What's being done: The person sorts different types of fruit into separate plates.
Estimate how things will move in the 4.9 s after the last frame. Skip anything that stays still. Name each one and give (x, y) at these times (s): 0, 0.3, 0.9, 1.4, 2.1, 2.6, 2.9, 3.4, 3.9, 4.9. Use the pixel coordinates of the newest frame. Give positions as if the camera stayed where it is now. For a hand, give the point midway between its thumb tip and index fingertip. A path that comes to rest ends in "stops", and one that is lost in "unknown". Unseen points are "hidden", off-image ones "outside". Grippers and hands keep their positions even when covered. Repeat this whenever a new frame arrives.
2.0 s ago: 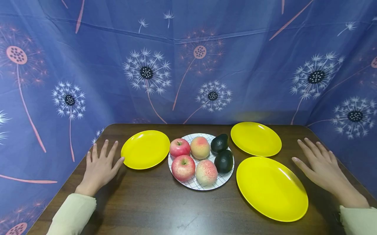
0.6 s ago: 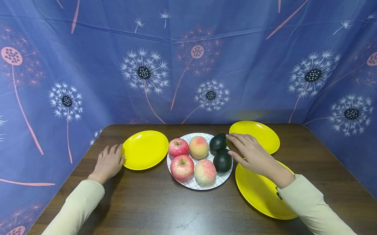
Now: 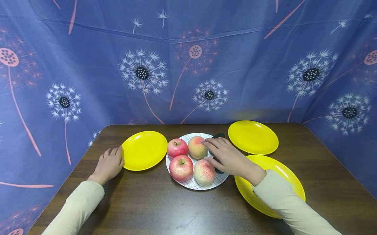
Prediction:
large red apple: (181, 168) (181, 168) (181, 168) (180, 168) (180, 169) (180, 169) (180, 167) (176, 160) (165, 154) (150, 145)
right hand: (207, 152) (195, 159) (183, 169) (180, 172) (179, 173) (179, 173) (179, 171) (175, 165) (164, 159) (148, 148)

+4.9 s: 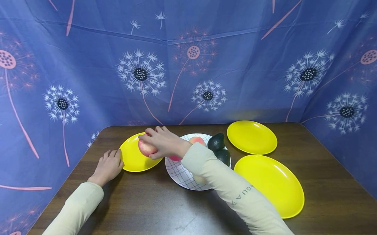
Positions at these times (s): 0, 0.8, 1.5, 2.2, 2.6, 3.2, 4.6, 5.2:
large red apple: (148, 146) (145, 151) (143, 156) stops
right hand: (147, 149) (142, 153) (140, 159) (140, 160) (142, 156) (157, 147) (173, 152) (173, 152)

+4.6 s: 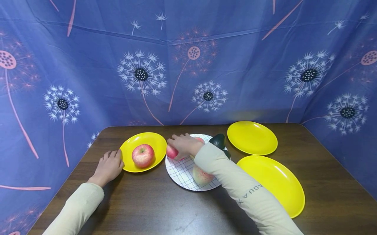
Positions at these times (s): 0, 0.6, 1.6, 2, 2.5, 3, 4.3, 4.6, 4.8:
small red apple: (176, 149) (175, 149) (166, 141) (164, 140) (160, 141) (158, 141) (156, 143) stops
right hand: (174, 152) (174, 152) (165, 144) (161, 144) (158, 144) stops

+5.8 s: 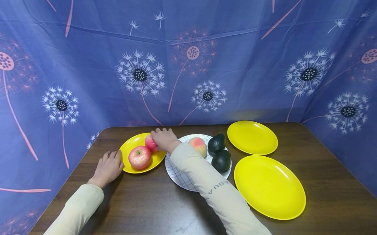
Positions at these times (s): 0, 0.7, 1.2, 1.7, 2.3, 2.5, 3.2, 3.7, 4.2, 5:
right hand: (156, 143) (166, 135) (181, 130) (195, 133) (205, 147) (205, 153) (204, 169) (203, 175) (203, 177) (203, 178)

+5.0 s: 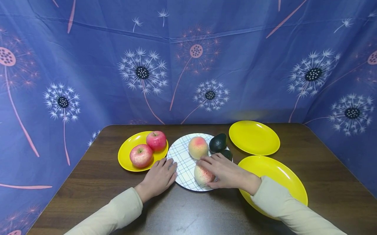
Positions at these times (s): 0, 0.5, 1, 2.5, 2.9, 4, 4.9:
pale speckled peach: (204, 172) (208, 164) (218, 151) (245, 135) stops
right hand: (205, 178) (209, 169) (219, 154) (248, 134) (247, 133) (246, 133) (240, 130)

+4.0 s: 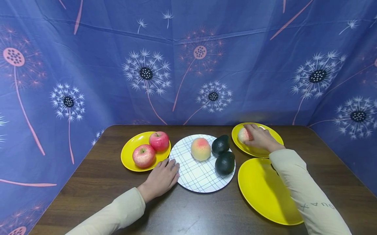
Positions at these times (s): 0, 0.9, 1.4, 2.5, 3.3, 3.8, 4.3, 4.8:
right hand: (249, 135) (243, 131) (228, 133) (202, 148) (201, 152) (200, 152) (200, 153) (203, 146)

